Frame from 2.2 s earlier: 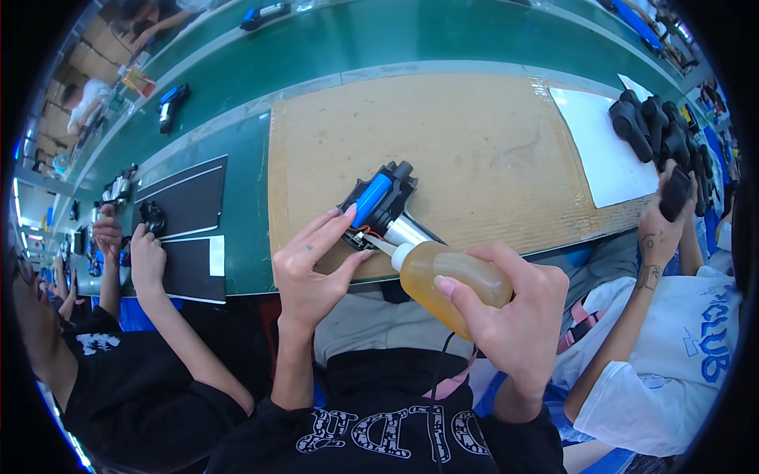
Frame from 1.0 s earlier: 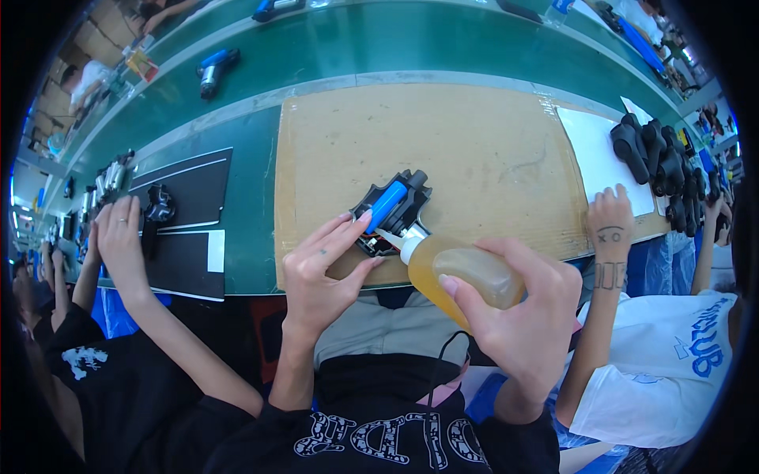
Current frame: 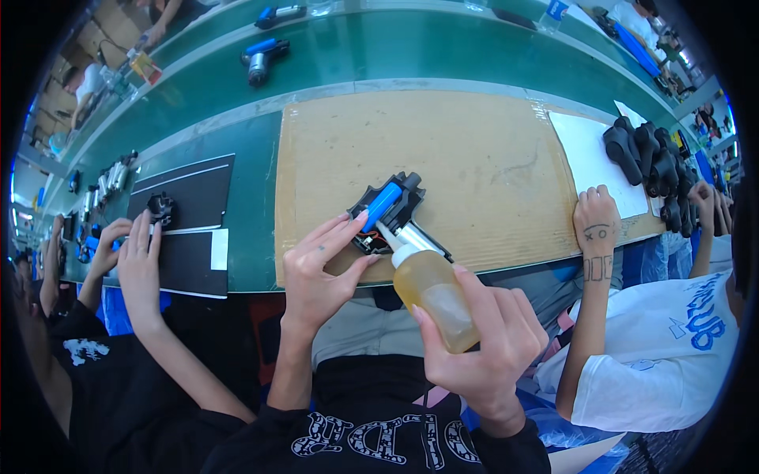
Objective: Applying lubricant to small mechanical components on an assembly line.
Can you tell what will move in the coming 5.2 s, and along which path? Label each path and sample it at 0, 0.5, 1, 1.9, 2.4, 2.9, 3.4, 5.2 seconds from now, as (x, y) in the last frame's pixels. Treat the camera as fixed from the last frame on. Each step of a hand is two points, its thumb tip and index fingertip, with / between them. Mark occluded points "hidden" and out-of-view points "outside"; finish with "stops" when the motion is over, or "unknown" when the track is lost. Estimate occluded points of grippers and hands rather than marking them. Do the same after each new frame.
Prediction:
squeeze bottle of yellow lubricant: (435, 294) (461, 251) (528, 265) (516, 208) (517, 200) (507, 239) (489, 277) (483, 290)
motor assembly with blue battery: (391, 213) (391, 218) (440, 177) (608, 195) stops
motor assembly with blue battery: (262, 57) (262, 57) (262, 57) (370, 37) (400, 119) (414, 204) (410, 198) hidden
left hand: (370, 257)/(365, 213) (365, 259)/(366, 210) (438, 225)/(454, 211) (342, 53)/(370, 45) (384, 140)/(388, 128) (384, 247)/(399, 203) (377, 228)/(373, 188) unknown
right hand: (435, 313)/(463, 271) (463, 263)/(491, 232) (527, 284)/(548, 251) (509, 227)/(536, 201) (513, 219)/(536, 192) (500, 257)/(529, 220) (481, 297)/(512, 258) (488, 283)/(499, 266)

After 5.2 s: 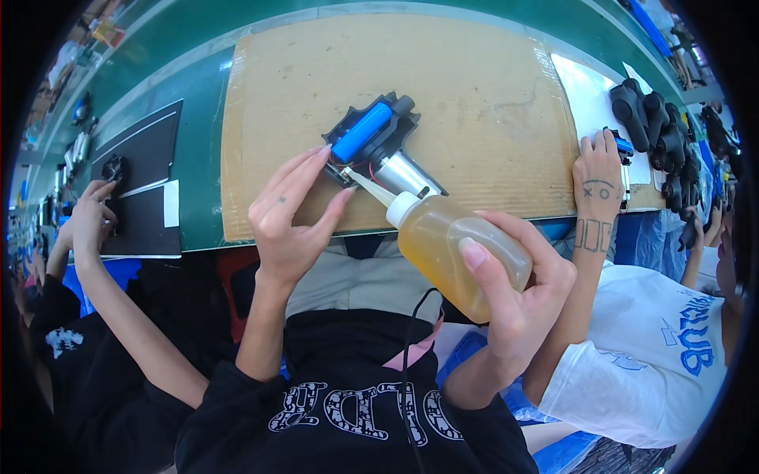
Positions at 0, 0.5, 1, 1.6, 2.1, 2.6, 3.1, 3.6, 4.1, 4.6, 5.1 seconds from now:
squeeze bottle of yellow lubricant: (460, 251) (450, 226) (446, 228) (420, 249) (489, 216) (499, 164) (527, 172) (485, 144) (483, 149) (480, 143) (490, 135)
motor assembly with blue battery: hidden (374, 140) (370, 142) (375, 143) (377, 148) (373, 142) (479, 61) (515, 59) stops
motor assembly with blue battery: (82, 110) (82, 110) (82, 110) (82, 110) (82, 110) (82, 110) (82, 110) (82, 110) (183, 16) (322, 68) (346, 145)
right hand: (466, 243)/(482, 221) (455, 225)/(479, 193) (450, 235)/(477, 197) (427, 265)/(458, 221) (502, 230)/(517, 195) (495, 185)/(522, 152) (498, 185)/(544, 153) (462, 165)/(513, 124) (448, 162)/(493, 124) (447, 153)/(501, 118) (455, 151)/(505, 119)

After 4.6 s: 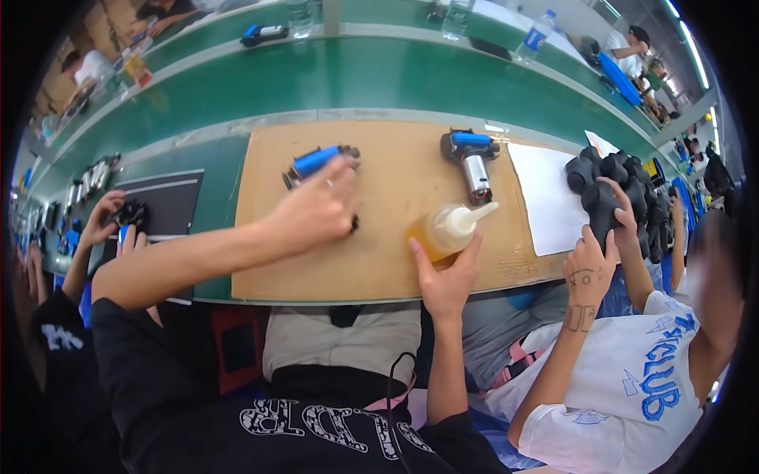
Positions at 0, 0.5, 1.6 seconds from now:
motor assembly with blue battery: (323, 177) (335, 238) (311, 215)
left hand: (330, 205)/(340, 189) (275, 184)/(262, 139) (317, 248)/(304, 219)
right hand: (416, 242)/(461, 211) (423, 240)/(465, 211) (322, 225)/(317, 218)

